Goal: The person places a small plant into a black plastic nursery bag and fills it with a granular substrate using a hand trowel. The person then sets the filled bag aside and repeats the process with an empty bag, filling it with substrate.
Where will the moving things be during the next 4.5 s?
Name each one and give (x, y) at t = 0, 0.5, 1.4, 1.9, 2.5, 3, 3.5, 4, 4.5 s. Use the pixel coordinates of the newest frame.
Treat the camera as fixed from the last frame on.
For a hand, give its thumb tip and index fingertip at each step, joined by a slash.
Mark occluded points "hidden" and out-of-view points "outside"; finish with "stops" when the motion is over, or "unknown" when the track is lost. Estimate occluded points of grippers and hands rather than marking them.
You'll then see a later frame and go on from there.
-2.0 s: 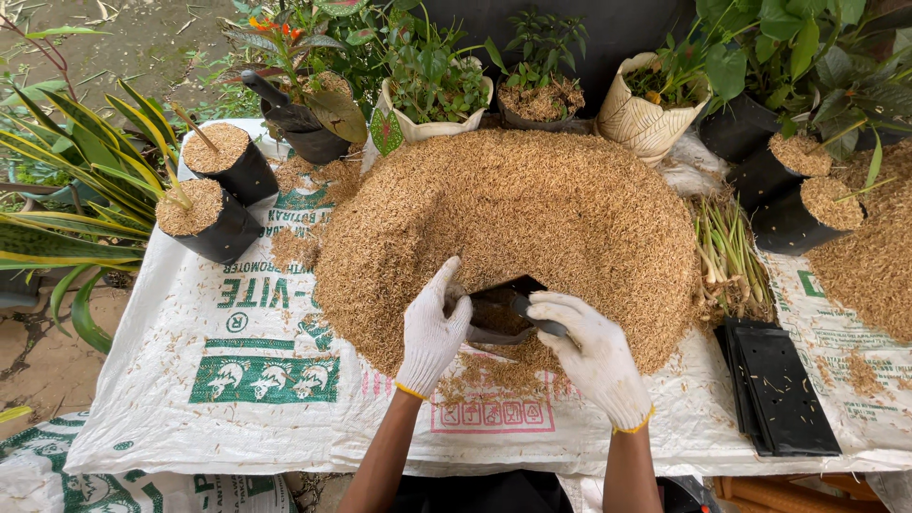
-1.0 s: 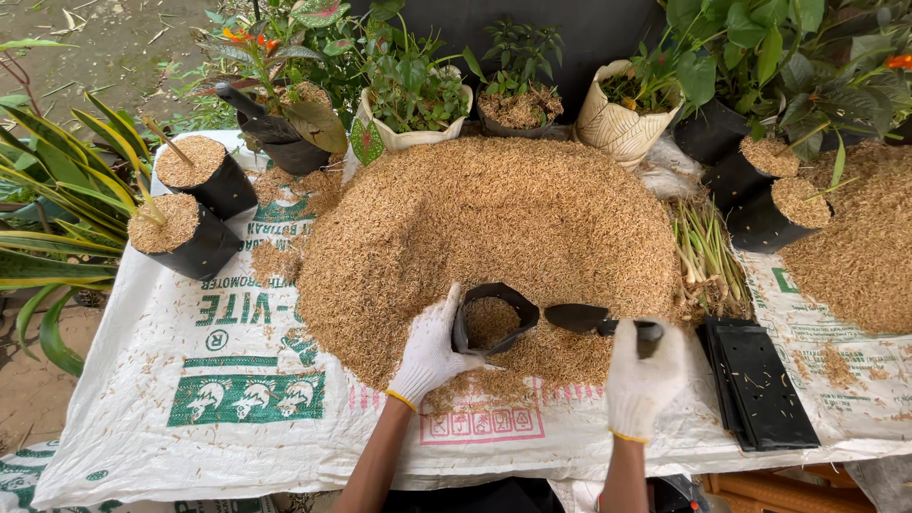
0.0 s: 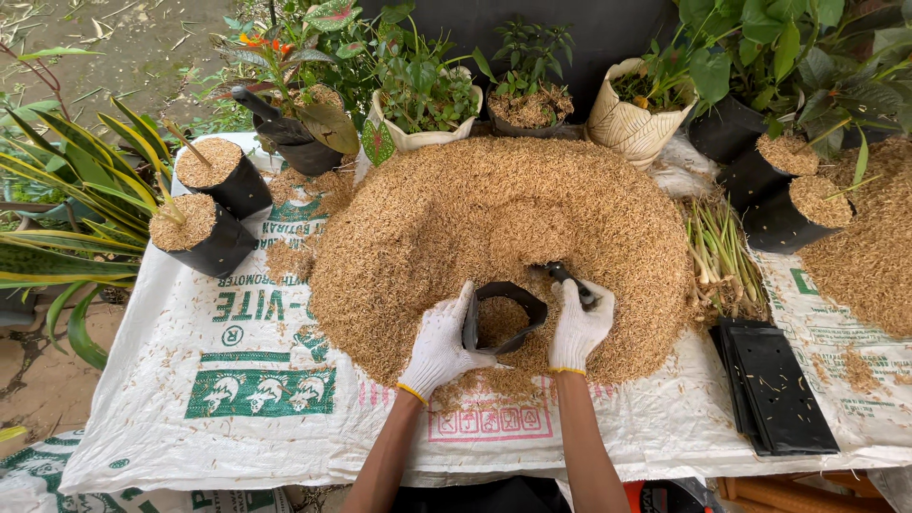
black hand trowel: (557, 272) (576, 271) (580, 307) (531, 316) (543, 308) (527, 314) (525, 311) (533, 323) (520, 330)
right hand: (566, 279)/(582, 283) (597, 282)/(614, 282) (619, 314)/(631, 308) (555, 319)/(564, 305) (564, 325)/(569, 309) (548, 338)/(545, 319) (542, 335)/(537, 321) (549, 333)/(547, 318) (535, 346)/(529, 333)

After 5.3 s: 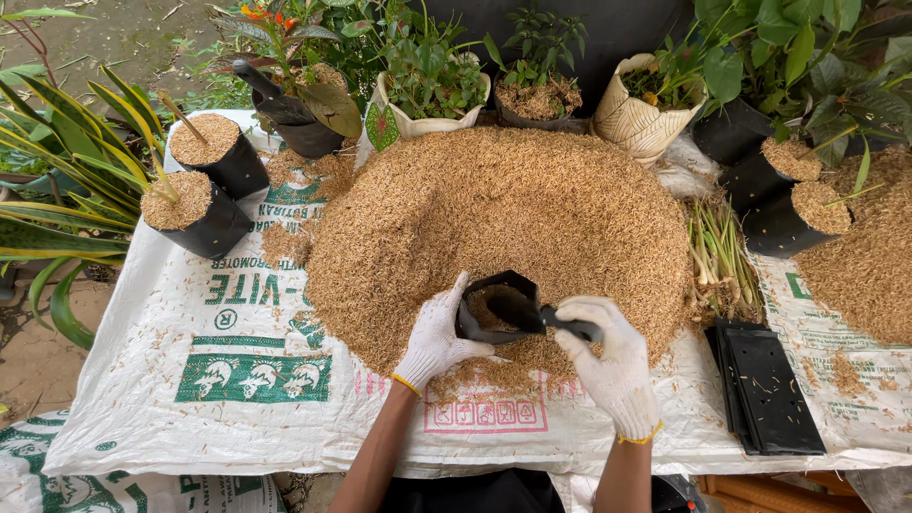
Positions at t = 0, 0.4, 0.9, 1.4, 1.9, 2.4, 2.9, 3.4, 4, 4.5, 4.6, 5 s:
black hand trowel: (544, 315) (607, 296) (547, 274) (527, 258) (554, 257) (574, 295) (529, 305) (531, 304) (553, 302) (565, 289) stops
left hand: (490, 355)/(464, 271) (497, 357)/(471, 274) (494, 357)/(469, 274) (489, 357)/(466, 274) (487, 350)/(466, 274) (488, 352)/(468, 274) (490, 347)/(463, 270) (488, 350)/(464, 270) (490, 351)/(467, 271) (487, 303)/(464, 280) (483, 302)/(466, 277) (463, 300)/(452, 256)
right hand: (559, 334)/(557, 315) (642, 303)/(652, 297) (561, 268)/(577, 275) (544, 260)/(557, 268) (580, 262)/(594, 269) (617, 300)/(626, 297) (564, 309)/(577, 299) (566, 318)/(574, 309) (565, 328)/(575, 316) (575, 316)/(581, 320) (568, 295)/(585, 284) (546, 297)/(558, 270)

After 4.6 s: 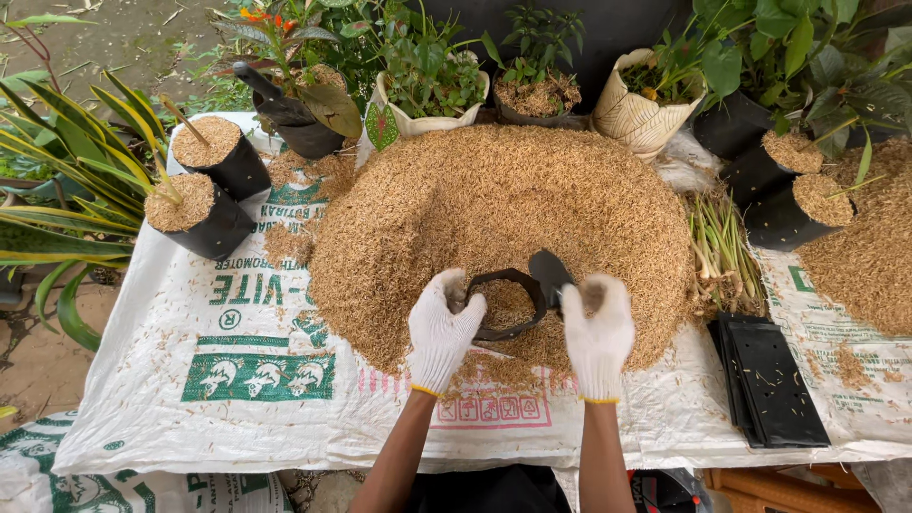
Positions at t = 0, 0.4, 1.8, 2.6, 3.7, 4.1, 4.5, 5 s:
black hand trowel: (553, 279) (553, 279) (553, 279) (553, 279) (540, 264) (545, 254) (559, 261) (575, 271)
left hand: (481, 300)/(464, 275) (462, 298)/(450, 254) (491, 350)/(468, 260) (486, 360)/(472, 268) (487, 353)/(473, 270) (487, 349)/(473, 266) (489, 349)/(474, 271) (497, 354)/(479, 281)
right hand: (565, 291)/(582, 280) (544, 294)/(555, 267) (544, 272)/(541, 255) (573, 322)/(589, 276) (547, 278)/(532, 263) (545, 268)/(548, 245) (562, 277)/(568, 260) (588, 288)/(595, 272)

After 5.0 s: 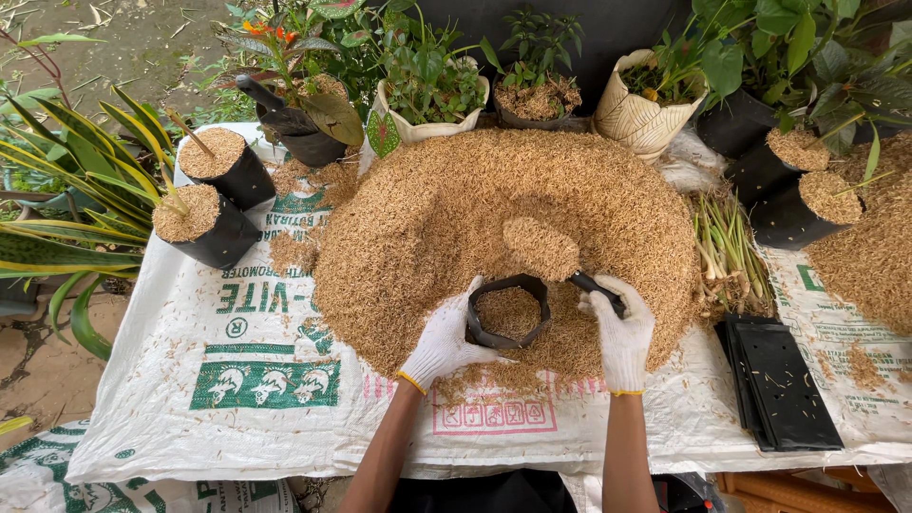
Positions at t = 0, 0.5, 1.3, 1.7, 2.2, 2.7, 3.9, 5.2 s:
black hand trowel: (576, 278) (587, 304) (541, 309) (545, 313) (562, 310) (552, 311) (548, 268) (534, 262)
left hand: (501, 360)/(483, 288) (498, 358)/(476, 277) (510, 358)/(492, 329) (509, 360)/(480, 326) (495, 357)/(475, 277) (494, 356)/(477, 277) (509, 357)/(487, 262) (497, 358)/(477, 276)
right hand: (592, 293)/(599, 277) (621, 319)/(621, 305) (572, 309)/(581, 279) (564, 309)/(573, 285) (582, 321)/(590, 302) (563, 325)/(562, 312) (519, 356)/(551, 263) (538, 275)/(535, 258)

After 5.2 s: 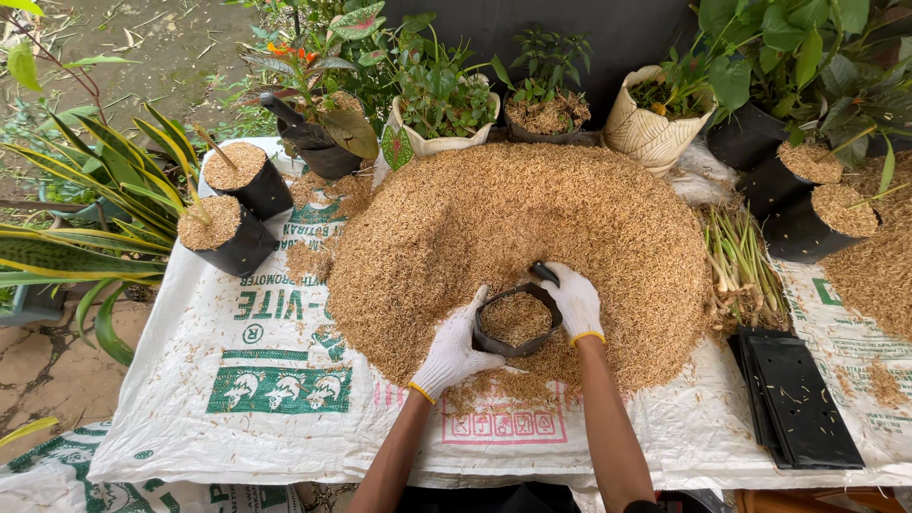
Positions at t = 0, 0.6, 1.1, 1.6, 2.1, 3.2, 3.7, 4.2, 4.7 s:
black hand trowel: (542, 271) (555, 269) (590, 291) (586, 331) (564, 323) (575, 315) (610, 305) (552, 286) (552, 286)
left hand: (504, 364)/(484, 283) (500, 360)/(481, 283) (497, 362)/(479, 286) (497, 365)/(478, 286) (501, 362)/(479, 286) (501, 364)/(482, 283) (512, 367)/(479, 281) (517, 346)/(482, 271) (516, 361)/(487, 267)
right hand: (545, 284)/(542, 267) (566, 291)/(567, 269) (613, 311)/(612, 284) (618, 347)/(603, 323) (596, 336)/(595, 305) (591, 312)/(604, 298) (616, 321)/(628, 316) (504, 354)/(542, 256) (522, 352)/(554, 263)

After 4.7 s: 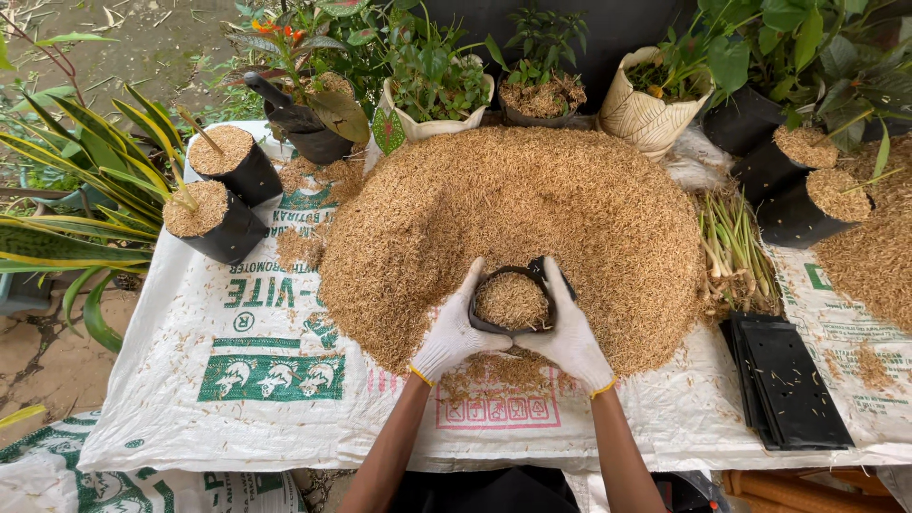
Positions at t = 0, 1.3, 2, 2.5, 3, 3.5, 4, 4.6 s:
left hand: (510, 349)/(481, 254) (476, 306)/(475, 269) (498, 340)/(468, 259) (502, 350)/(475, 270) stops
right hand: (516, 340)/(548, 250) (542, 298)/(548, 273) (542, 288)/(534, 282) (502, 298)/(504, 300) (500, 294)/(502, 305) (500, 300)/(504, 299) (500, 306)/(508, 300) (497, 311)/(505, 304)

